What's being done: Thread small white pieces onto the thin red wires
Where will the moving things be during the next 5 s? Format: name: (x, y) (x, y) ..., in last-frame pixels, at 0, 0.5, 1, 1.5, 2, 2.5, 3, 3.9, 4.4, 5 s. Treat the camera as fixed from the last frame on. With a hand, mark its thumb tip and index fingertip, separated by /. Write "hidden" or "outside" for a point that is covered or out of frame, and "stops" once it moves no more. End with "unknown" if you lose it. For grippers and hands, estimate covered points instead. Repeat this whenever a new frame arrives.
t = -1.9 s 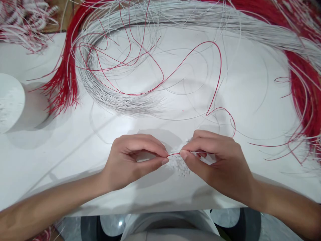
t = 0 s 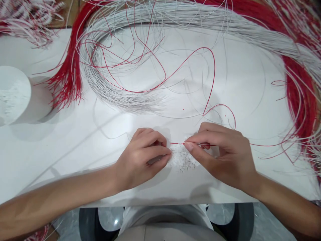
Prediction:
left hand: (169, 153)/(172, 156) (165, 149)/(164, 150) (164, 151)/(165, 151) (165, 156)/(171, 153) (165, 155)/(172, 154) (166, 154)/(171, 154) (166, 154)/(171, 153) (166, 153)/(172, 153) (166, 154)/(171, 154) (159, 159)/(165, 154)
right hand: (189, 143)/(186, 151) (188, 149)/(185, 157) (186, 150)/(182, 158) (185, 149)/(183, 158) (187, 148)/(184, 157) (186, 149)/(184, 158) (186, 149)/(183, 156) (185, 150)/(181, 157) (183, 153)/(181, 155) (192, 142)/(191, 152)

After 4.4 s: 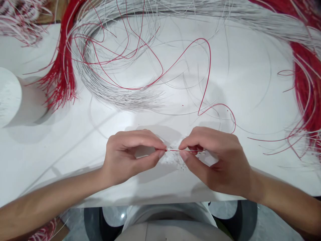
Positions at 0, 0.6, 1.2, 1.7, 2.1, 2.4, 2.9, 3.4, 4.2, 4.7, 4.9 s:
left hand: (165, 154)/(170, 153) (158, 158)/(164, 154) (161, 152)/(163, 153) (161, 154)/(161, 152) (162, 154)/(162, 153) (163, 153)/(163, 153) (164, 156)/(163, 157) (164, 155)/(164, 156) (164, 154)/(166, 154) (160, 161)/(167, 159) (161, 163)/(172, 164)
right hand: (182, 152)/(180, 154) (191, 140)/(191, 151) (193, 147)/(193, 158) (189, 151)/(189, 161) (190, 150)/(190, 161) (189, 152)/(189, 162) (189, 152)/(190, 162) (189, 150)/(189, 159) (182, 154)/(183, 164) (192, 144)/(192, 155) (191, 143)/(191, 154)

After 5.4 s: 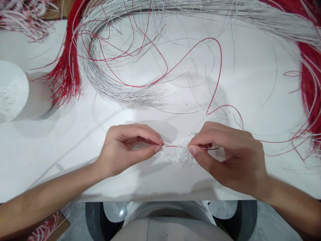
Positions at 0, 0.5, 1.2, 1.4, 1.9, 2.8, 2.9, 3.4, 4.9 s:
left hand: (162, 148)/(164, 149) (162, 151)/(164, 148) (164, 150)/(162, 149) (163, 149)/(163, 150) (164, 149)/(163, 150) (164, 151)/(164, 152) (164, 151)/(164, 151) (164, 152)/(166, 153) (167, 160)/(170, 163)

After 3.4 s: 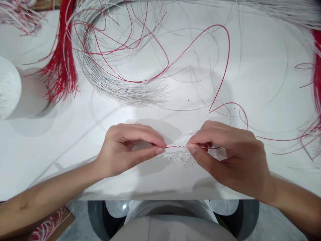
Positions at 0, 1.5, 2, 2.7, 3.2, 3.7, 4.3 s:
left hand: (165, 151)/(167, 152) (168, 159)/(171, 162) (163, 151)/(164, 150) (164, 153)/(165, 151) (166, 154)/(168, 154) stops
right hand: (192, 145)/(193, 155) (196, 142)/(195, 153) (193, 150)/(192, 161) (193, 149)/(193, 160) (191, 149)/(190, 159) (192, 148)/(193, 158) (193, 148)/(194, 158)

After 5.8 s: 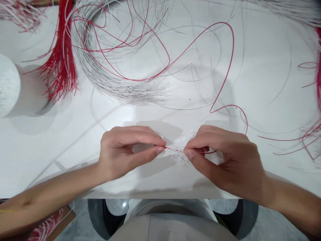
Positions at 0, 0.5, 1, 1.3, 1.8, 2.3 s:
thin red wire: (231, 63) (230, 63) (231, 63) (230, 63) (232, 61) (245, 72)
left hand: (164, 150)/(169, 149) (166, 150)/(174, 150) (167, 153)/(176, 154) (166, 154)/(173, 148) (162, 151)/(169, 140) (173, 158)/(184, 139)
right hand: (190, 152)/(188, 161) (190, 152)/(189, 161) (188, 150)/(187, 160) (183, 153)/(181, 157) (187, 150)/(182, 153) (190, 156)/(184, 145)

